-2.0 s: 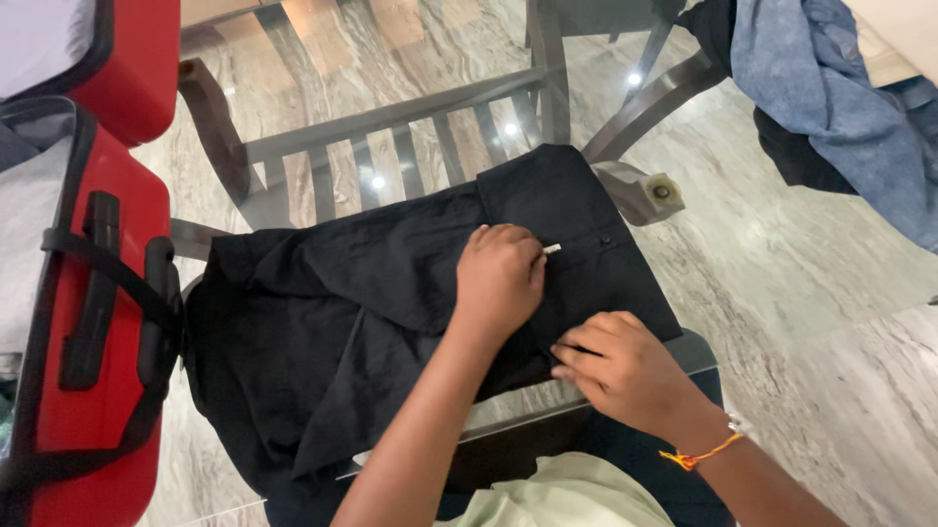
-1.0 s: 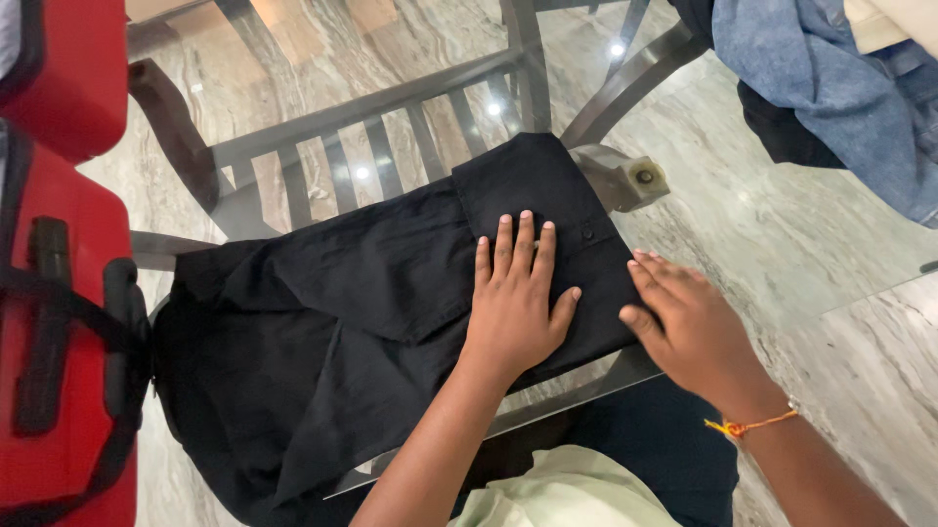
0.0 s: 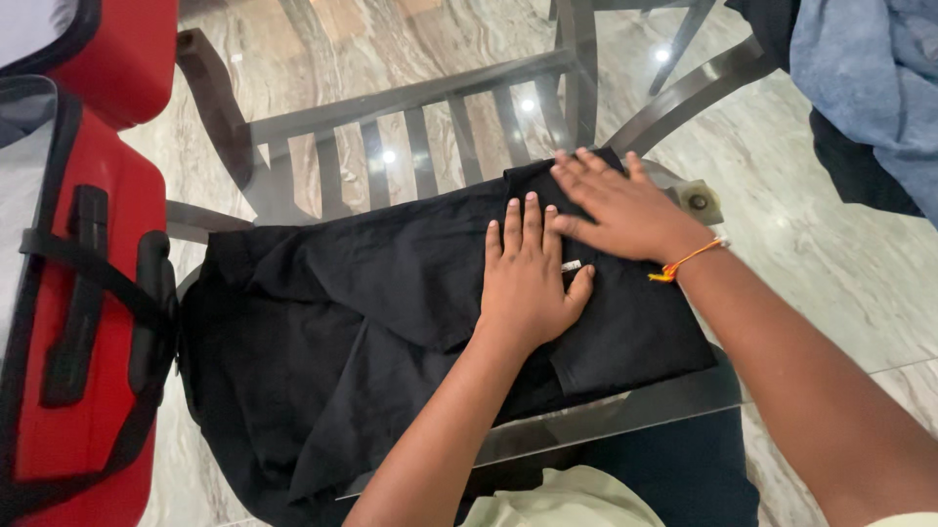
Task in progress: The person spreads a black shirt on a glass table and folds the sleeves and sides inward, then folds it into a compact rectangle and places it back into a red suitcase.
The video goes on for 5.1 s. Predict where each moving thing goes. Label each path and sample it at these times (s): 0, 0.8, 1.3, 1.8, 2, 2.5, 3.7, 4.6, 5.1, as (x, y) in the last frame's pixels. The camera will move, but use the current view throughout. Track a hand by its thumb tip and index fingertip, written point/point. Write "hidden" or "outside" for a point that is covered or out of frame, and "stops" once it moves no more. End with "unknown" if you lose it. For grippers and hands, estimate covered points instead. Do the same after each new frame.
black shirt: (437, 322) (437, 324) (443, 312) (506, 295) (494, 307) (454, 319) stops
left hand: (587, 270)/(545, 206) (591, 269)/(547, 204) (595, 269)/(572, 224) (707, 268)/(661, 208) (701, 254)/(631, 186) (532, 339)/(478, 278) (524, 311)/(506, 254) (569, 245)/(574, 202) (573, 246)/(578, 203)
right hand: (563, 223)/(562, 168) (657, 185)/(672, 181) (643, 262)/(666, 228) (744, 225)/(733, 193) (733, 234)/(691, 202) (539, 355)/(518, 297) (571, 353)/(563, 340) (515, 400)/(476, 349) (508, 420)/(472, 356)

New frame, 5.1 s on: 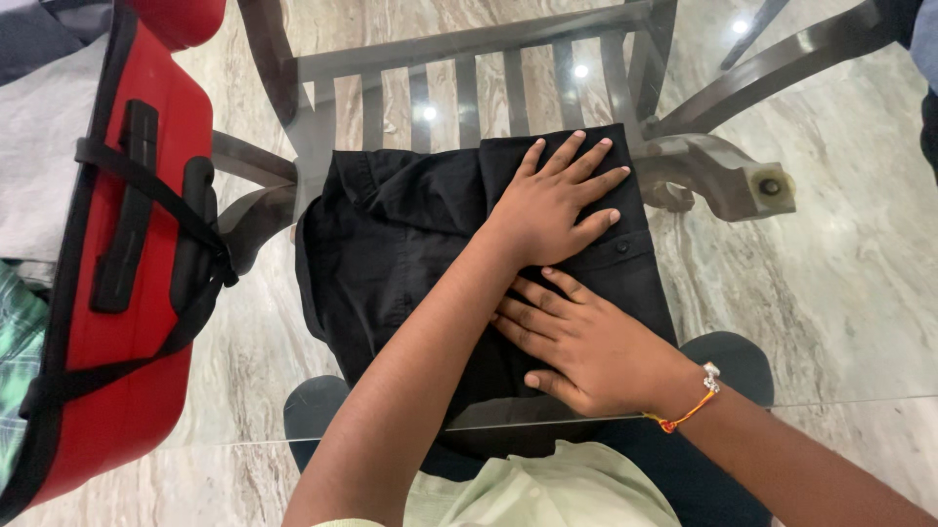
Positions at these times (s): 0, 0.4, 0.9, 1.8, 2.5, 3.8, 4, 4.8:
black shirt: (484, 271) (486, 273) (491, 266) (487, 268) (487, 269) (506, 264) (558, 257) (520, 278)
left hand: (613, 216)/(625, 171) (614, 216)/(625, 170) (615, 211)/(616, 169) (545, 257)/(503, 197) (546, 259)/(500, 201) (574, 275)/(557, 228) (646, 324)/(637, 271) (489, 287)/(497, 266)
right hand: (525, 379)/(496, 314) (528, 421)/(510, 330) (556, 471)/(533, 398) (508, 227)/(505, 174) (522, 204)/(522, 148) (627, 249)/(662, 205) (683, 243)/(715, 197) (513, 317)/(497, 275)

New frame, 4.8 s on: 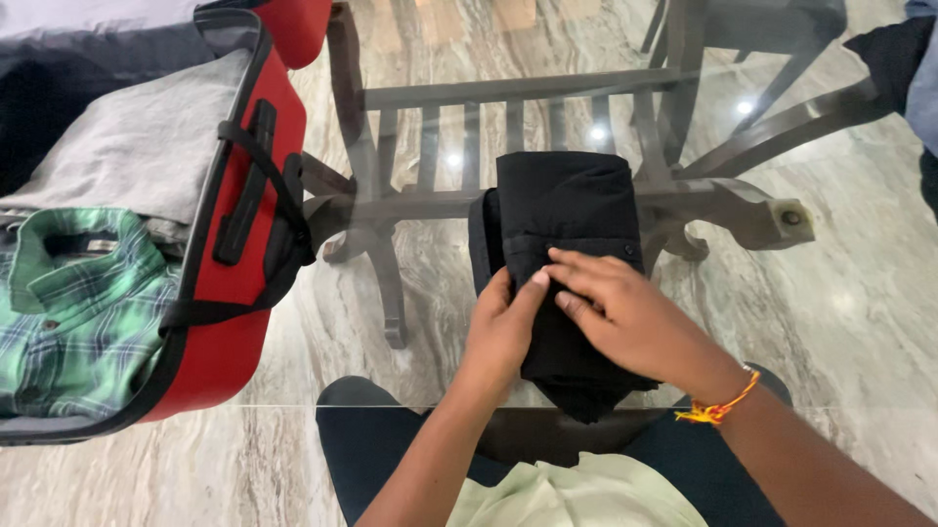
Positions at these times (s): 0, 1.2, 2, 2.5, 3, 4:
black shirt: (567, 271) (567, 274) (568, 273) (570, 276) (571, 274) (549, 225)
left hand: (541, 276)/(543, 264) (599, 313)/(527, 258) (597, 310)/(528, 254) (599, 311)/(529, 253) (599, 313)/(531, 255) (492, 266)/(480, 219)
right hand: (562, 301)/(547, 268) (520, 250)/(493, 219) (516, 235)/(491, 195) (534, 185)/(522, 146) (652, 182)/(675, 205) (567, 257)/(566, 222)

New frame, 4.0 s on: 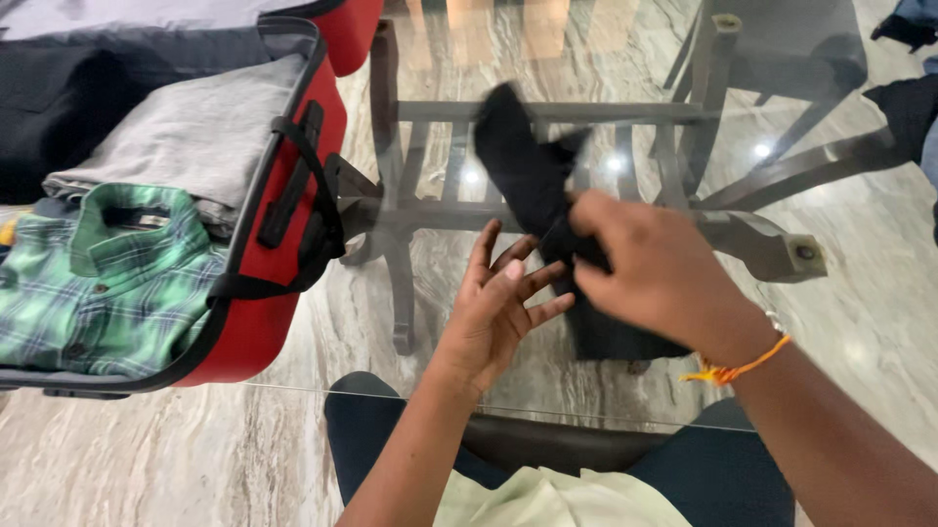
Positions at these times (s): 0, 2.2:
black shirt: (572, 234) outside
left hand: (515, 268)/(505, 224) outside

